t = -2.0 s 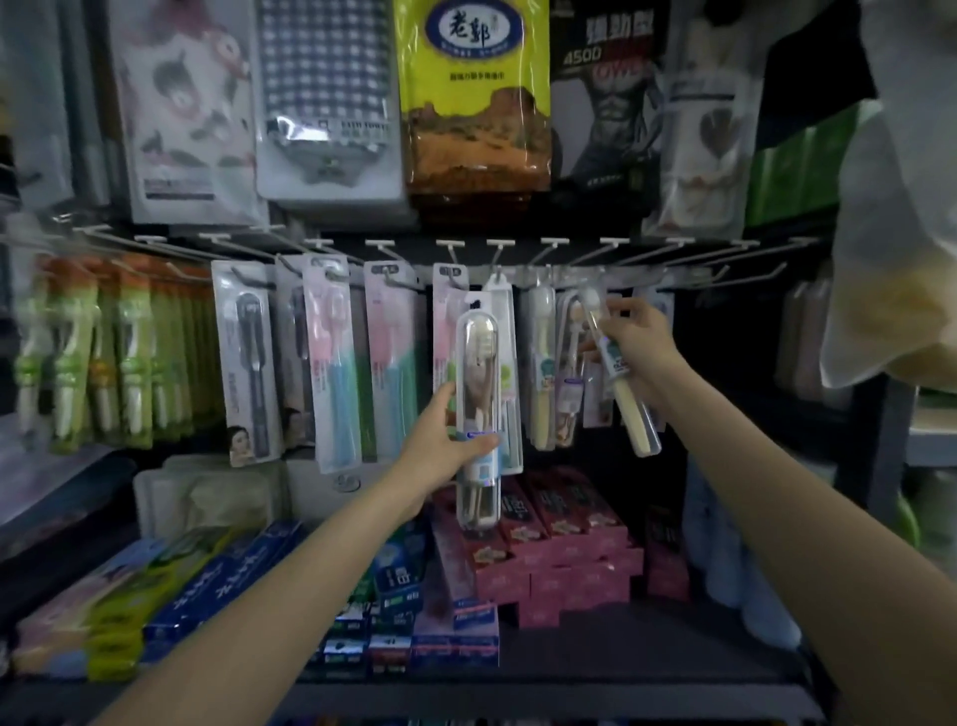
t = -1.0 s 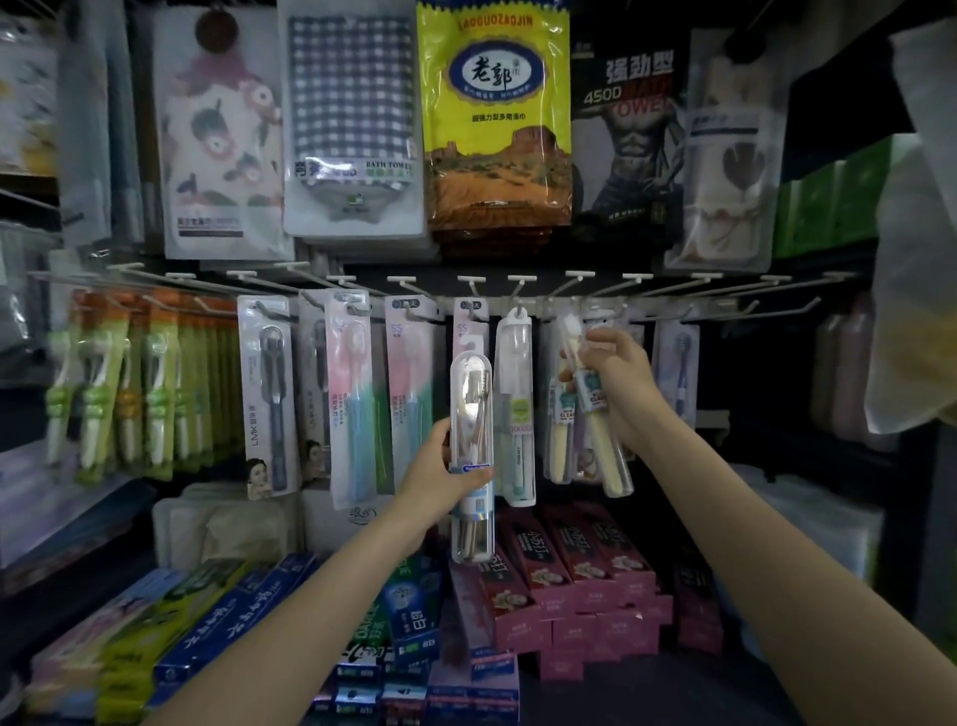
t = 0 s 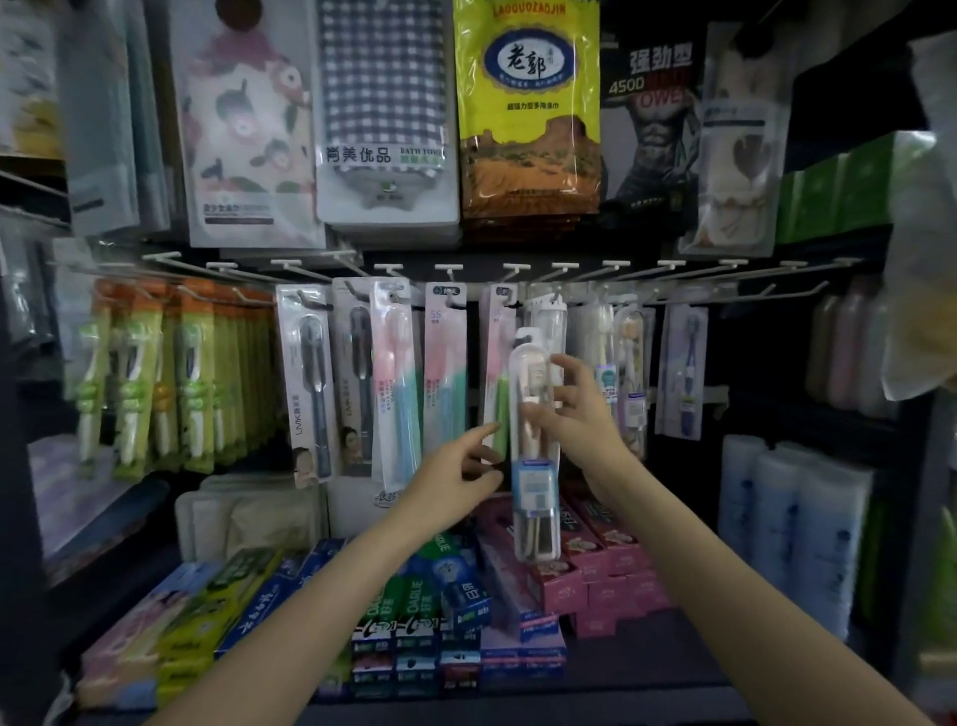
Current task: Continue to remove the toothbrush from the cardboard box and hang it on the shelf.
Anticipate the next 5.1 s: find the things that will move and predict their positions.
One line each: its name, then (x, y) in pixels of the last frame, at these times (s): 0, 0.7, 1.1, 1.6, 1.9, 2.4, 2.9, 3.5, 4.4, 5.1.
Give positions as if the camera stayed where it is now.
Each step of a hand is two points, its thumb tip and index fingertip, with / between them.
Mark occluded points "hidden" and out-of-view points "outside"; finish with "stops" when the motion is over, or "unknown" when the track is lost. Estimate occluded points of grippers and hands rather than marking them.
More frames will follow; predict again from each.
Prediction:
toothbrush in clear case with blue label: (534, 449) (684, 387) (644, 368) stops
grey-bristled toothbrush in clear case with blue label: hidden hidden hidden outside outside outside outside outside (460, 495) (452, 468)
green toothbrush in white case: hidden hidden hidden outside outside outside outside outside (611, 447) (580, 392)
left hand: (503, 469)/(498, 414) (573, 464)/(575, 415) (569, 508)/(584, 483) outside outside outside outside outside (473, 492)/(451, 464) (471, 477)/(451, 446)
right hand: (521, 402)/(543, 358) (648, 350)/(655, 311) (652, 390)/(664, 344) outside outside outside outside outside (582, 417)/(601, 387) (561, 350)/(582, 338)

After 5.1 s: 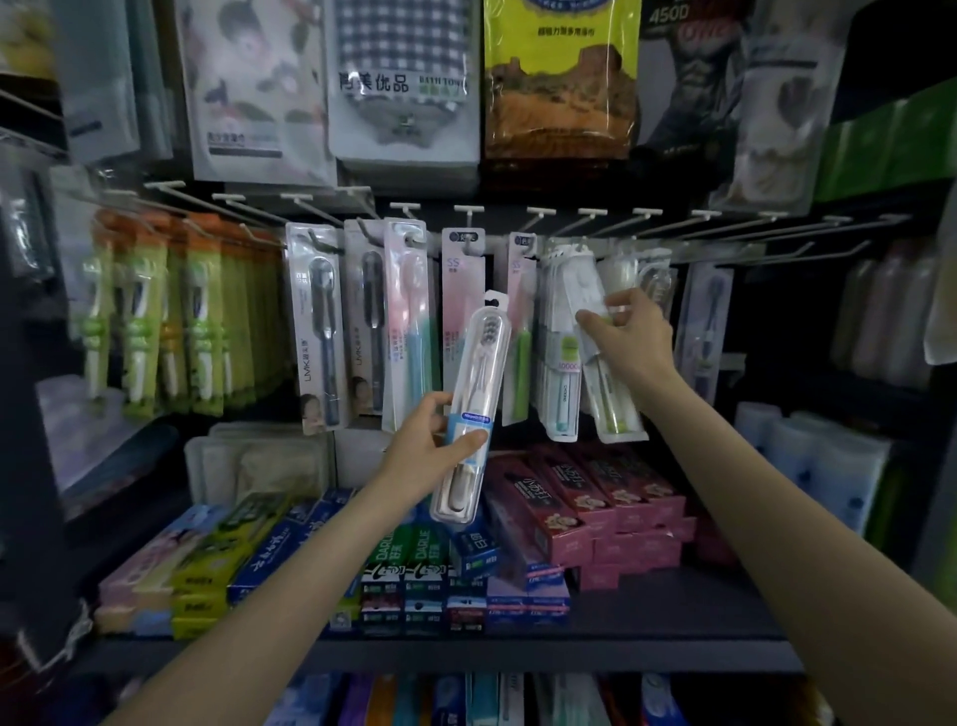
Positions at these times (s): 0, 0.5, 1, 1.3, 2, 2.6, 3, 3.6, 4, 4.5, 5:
grey-bristled toothbrush in clear case with blue label: (473, 413) (479, 408) (657, 388) (751, 373) (747, 347) hidden hidden hidden hidden hidden hidden
green toothbrush in white case: (601, 347) (580, 347) (573, 325) stops
left hand: (486, 429)/(466, 397) (487, 423)/(470, 392) (642, 412)/(617, 373) (644, 388)/(648, 339) (628, 410)/(635, 350) outside outside outside outside outside outside
right hand: (585, 302)/(607, 291) (567, 325)/(594, 306) (627, 359)/(627, 344) (705, 332)/(708, 298) (687, 322)/(695, 269) outside outside outside outside outside outside

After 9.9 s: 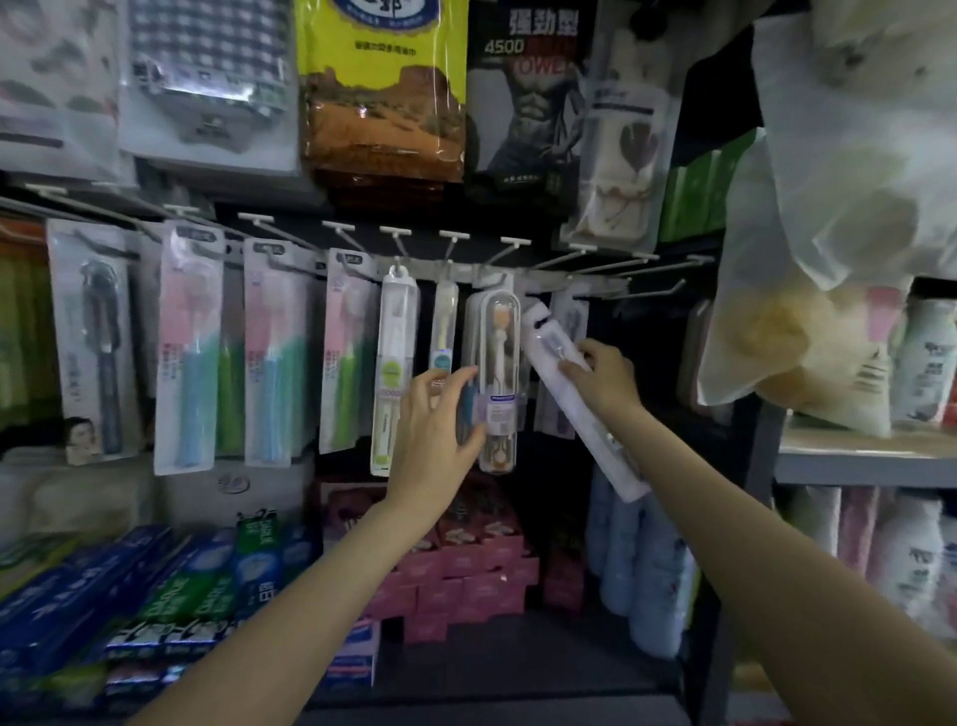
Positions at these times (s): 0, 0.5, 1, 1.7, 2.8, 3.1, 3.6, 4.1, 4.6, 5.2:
dark toothbrush on pale lilac card: (585, 401) (562, 374) hidden hidden (537, 354) stops
white toothbrush in slim clear case: hidden hidden hidden hidden (518, 639) (501, 516) (485, 450) (510, 449) (500, 442) (498, 447)
pink toothbrush on pink and teal card: hidden hidden hidden outside (611, 633) (603, 472) (608, 369) (588, 368) (589, 363) (604, 386)
left hand: (483, 415)/(475, 363) (468, 436)/(477, 387) outside outside (540, 580)/(526, 559) (532, 461)/(506, 392) (511, 385)/(473, 303) (534, 385)/(506, 314) (519, 379)/(486, 319) (518, 390)/(490, 327)
right hand: (563, 356)/(563, 360) (552, 346)/(563, 342) outside outside (605, 588)/(605, 573) (593, 427)/(606, 400) (609, 326)/(619, 312) (602, 394)/(618, 369) (587, 367)/(623, 351) (626, 369)/(613, 356)

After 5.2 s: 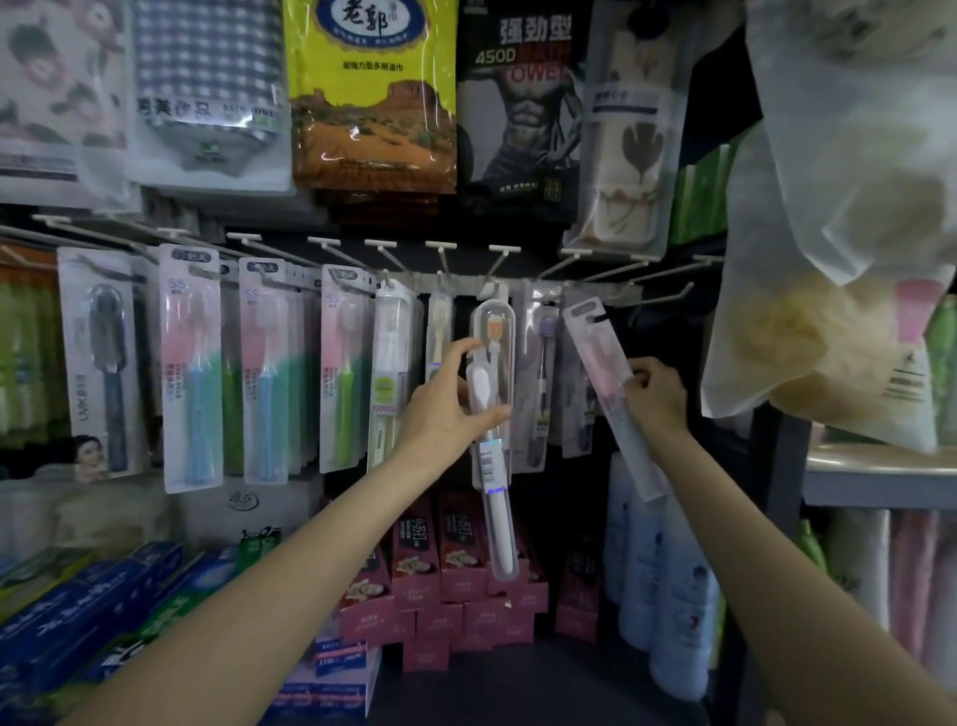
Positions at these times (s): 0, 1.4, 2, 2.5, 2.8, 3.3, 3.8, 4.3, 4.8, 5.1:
white toothbrush in slim clear case: (492, 464) (240, 508) (455, 498) (523, 483) (524, 479) (528, 435) (469, 366) (473, 377) hidden hidden
pink toothbrush on pink and teal card: (615, 398) (339, 359) stops
left hand: (513, 403)/(483, 338) (276, 416)/(255, 351) (400, 441)/(388, 391) (383, 460)/(384, 421) (394, 449)/(406, 409) (392, 445)/(403, 397) (389, 465)/(400, 409) (379, 474)/(396, 410) outside outside
right hand: (636, 379)/(622, 365) (405, 379)/(376, 379) (437, 481)/(442, 460) (498, 461)/(515, 445) (503, 422)/(489, 431) (529, 380)/(504, 393) (478, 316)/(462, 301) (471, 327)/(459, 305) (615, 707)/(601, 679) outside

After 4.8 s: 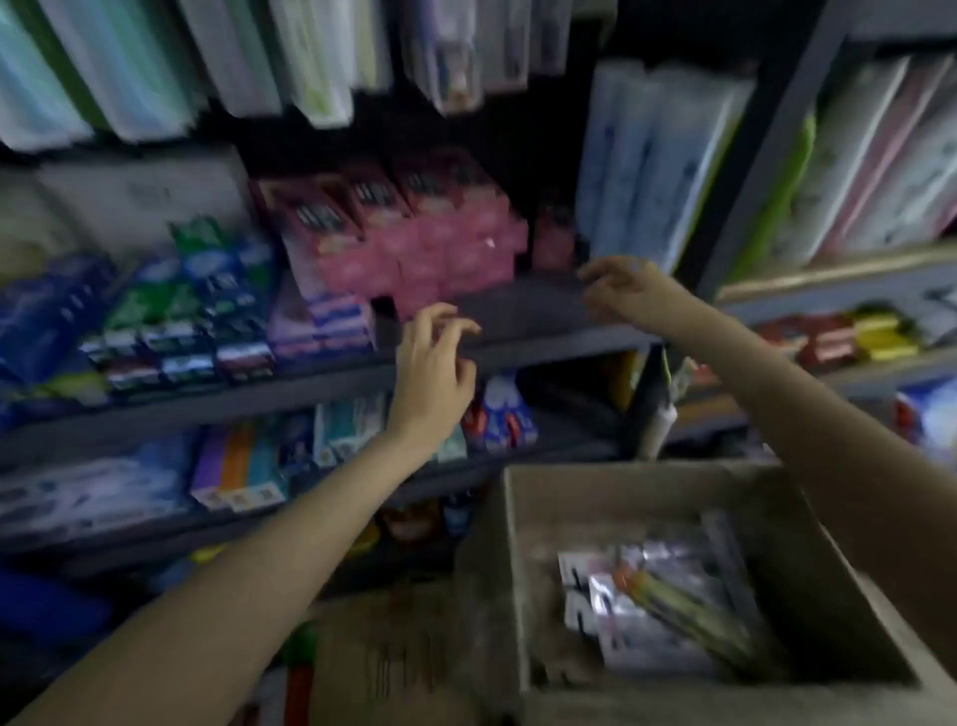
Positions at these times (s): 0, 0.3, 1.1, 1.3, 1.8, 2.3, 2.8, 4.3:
toothbrush on yellow-green card with orange top: (691, 617) (691, 617) (627, 518) (607, 506) (529, 517) (535, 478) (267, 201) outside
grey toothbrush on pale lilac card: hidden hidden (655, 532) (655, 532) (594, 577) (606, 494) (425, 194) outside
left hand: (457, 366)/(469, 338) (530, 512)/(543, 480) (537, 535)/(534, 503) (589, 540)/(579, 521) (517, 534)/(516, 530) (518, 503)/(519, 486) (334, 251)/(317, 218) (338, 74)/(325, 50)
right hand: (593, 296)/(579, 282) (653, 528)/(648, 516) (615, 521)/(616, 517) (596, 505)/(592, 501) (592, 614)/(590, 573) (612, 520)/(617, 510) (489, 220)/(481, 203) outside

